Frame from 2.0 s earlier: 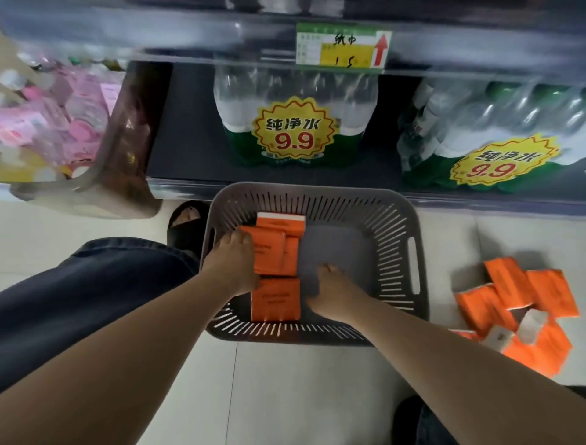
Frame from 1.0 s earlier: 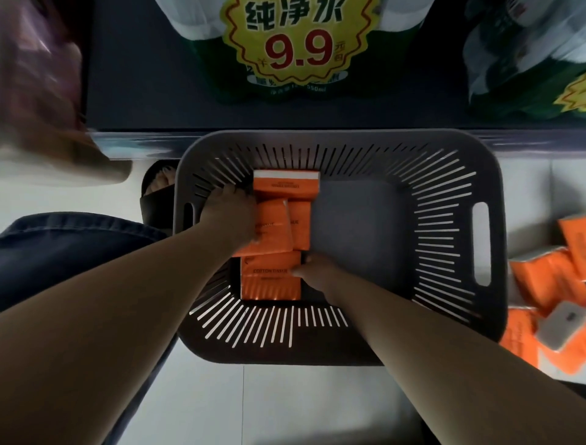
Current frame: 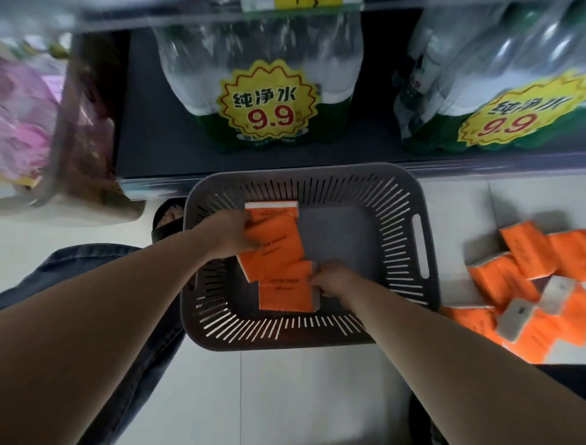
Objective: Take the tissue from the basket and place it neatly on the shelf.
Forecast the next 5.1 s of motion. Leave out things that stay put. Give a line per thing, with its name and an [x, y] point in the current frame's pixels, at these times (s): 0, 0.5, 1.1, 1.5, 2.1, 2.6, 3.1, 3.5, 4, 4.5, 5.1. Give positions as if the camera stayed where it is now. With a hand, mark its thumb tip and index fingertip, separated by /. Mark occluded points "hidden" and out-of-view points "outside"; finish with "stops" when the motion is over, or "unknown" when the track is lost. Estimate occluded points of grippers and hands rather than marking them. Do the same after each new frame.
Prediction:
orange tissue pack: [270, 247] [325, 219] [519, 57] outside hidden outside outside outside outside outside outside
orange tissue pack: [288, 287] [370, 250] outside hidden hidden outside outside outside outside outside outside
left hand: [260, 244]/[255, 227] [314, 211]/[316, 194] outside/[494, 8] unknown
right hand: [300, 276]/[301, 274] [381, 238]/[373, 223] outside unknown

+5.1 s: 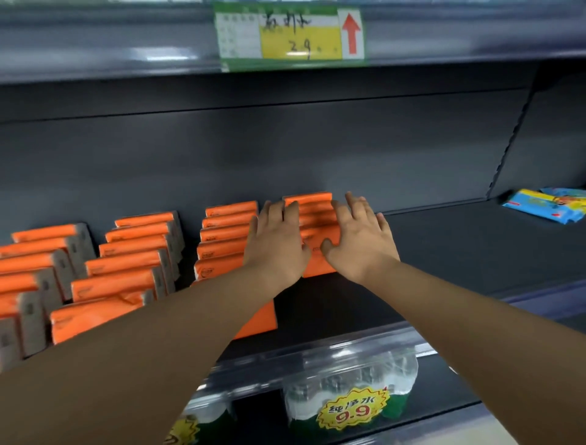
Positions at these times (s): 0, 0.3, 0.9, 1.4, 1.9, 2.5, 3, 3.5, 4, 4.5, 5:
left hand: [307, 238]/[293, 194] [282, 250]/[274, 198] [179, 372]/[151, 287] outside outside outside outside outside outside outside outside
right hand: [322, 236]/[334, 194] [307, 249]/[320, 197] [203, 368]/[220, 274] outside outside outside outside outside outside outside outside

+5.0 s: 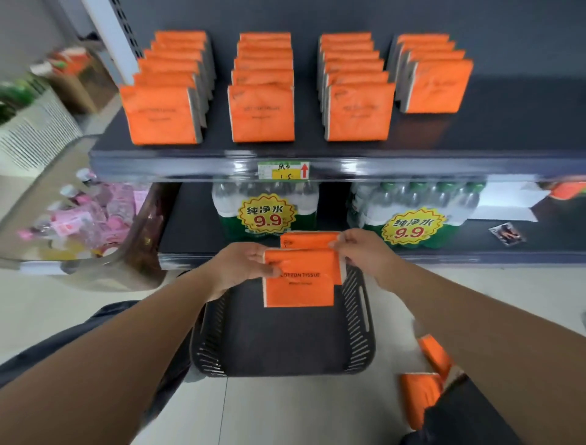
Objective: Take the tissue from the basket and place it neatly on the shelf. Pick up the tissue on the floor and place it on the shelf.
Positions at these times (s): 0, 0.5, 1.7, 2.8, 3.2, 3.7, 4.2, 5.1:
orange tissue pack: [299, 278] [353, 235] [495, 98] [452, 108] [448, 116] [459, 112] stops
orange tissue pack: [313, 243] [386, 203] hidden [456, 75] [453, 80] [464, 78] stops
left hand: [280, 276]/[280, 260] [341, 206]/[336, 199] [470, 63]/[471, 83] [445, 95]/[432, 83] [449, 109]/[426, 90] [455, 96]/[428, 57] [531, 93]/[531, 22] outside
right hand: [328, 242]/[334, 245] [402, 210]/[399, 211] [536, 86]/[519, 86] [472, 105]/[471, 83] [466, 114]/[468, 94] [492, 101]/[510, 73] [585, 101]/outside outside

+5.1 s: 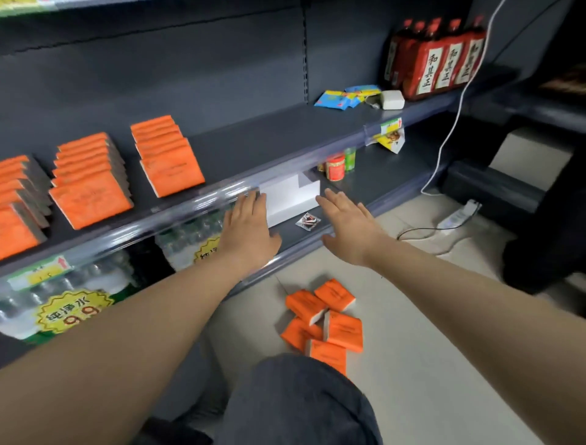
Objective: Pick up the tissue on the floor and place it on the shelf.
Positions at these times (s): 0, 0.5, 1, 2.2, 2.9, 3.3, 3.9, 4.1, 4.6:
orange tissue pack: [343, 330] [343, 330] [343, 330] [336, 320] [285, 292] [248, 267] [221, 197] [225, 171] [229, 123]
orange tissue pack: [327, 356] [327, 356] [327, 356] [313, 350] [254, 289] [210, 267] [169, 190] [182, 161] [216, 99]
left hand: [276, 231]/[260, 191] [310, 291]/[297, 266] [314, 336]/[302, 334] [304, 345]/[302, 348] [260, 279]/[261, 288] [216, 260]/[224, 264] [202, 185]/[205, 190] [215, 164]/[211, 163] [222, 115]/[219, 122]
right hand: [324, 232]/[318, 194] [357, 285]/[353, 252] [354, 324]/[351, 306] [338, 320]/[346, 308] [287, 289]/[288, 274] [247, 263]/[262, 232] [224, 190]/[234, 194] [228, 166]/[236, 166] [241, 122]/[242, 117]

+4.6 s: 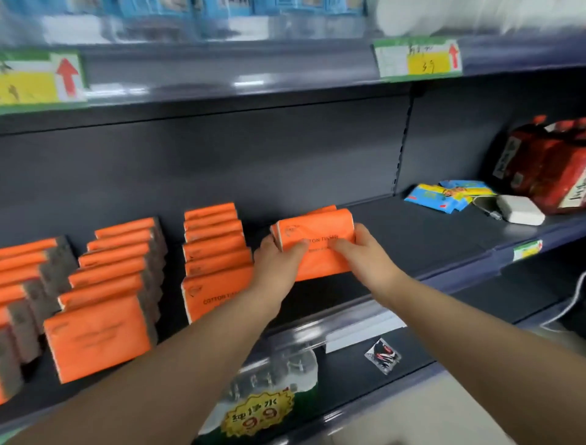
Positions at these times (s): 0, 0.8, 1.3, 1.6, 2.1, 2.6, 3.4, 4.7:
orange tissue pack: [317, 244] [291, 218] [289, 216] [290, 216] stops
orange tissue pack: [307, 214] [284, 195] stops
left hand: [310, 236]/[301, 237] [281, 216]/[271, 210] [277, 214]/[265, 209] [279, 216]/[265, 205] [279, 217]/[267, 211] [279, 200]/[263, 187] [326, 264]/[312, 216] outside
right hand: [331, 240]/[333, 232] [311, 222]/[301, 211] [309, 220]/[298, 209] [309, 219]/[302, 210] [310, 225]/[319, 203] [307, 208]/[320, 178] [352, 258]/[364, 208] outside

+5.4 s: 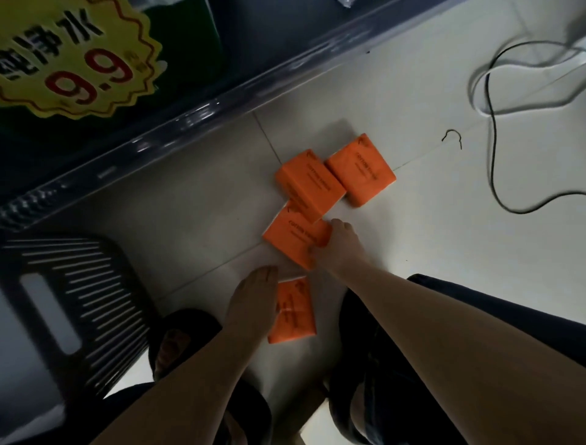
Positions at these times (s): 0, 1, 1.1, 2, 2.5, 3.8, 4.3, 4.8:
orange tissue pack: [297, 235] [299, 256] [303, 256] hidden hidden hidden hidden hidden
orange tissue pack: [291, 310] [259, 310] [259, 305] hidden hidden hidden hidden hidden
left hand: [281, 296]/[275, 256] [242, 302]/[215, 301] [238, 297]/[213, 296] unknown
right hand: [313, 248]/[325, 228] [320, 264]/[327, 254] [326, 269]/[332, 250] unknown

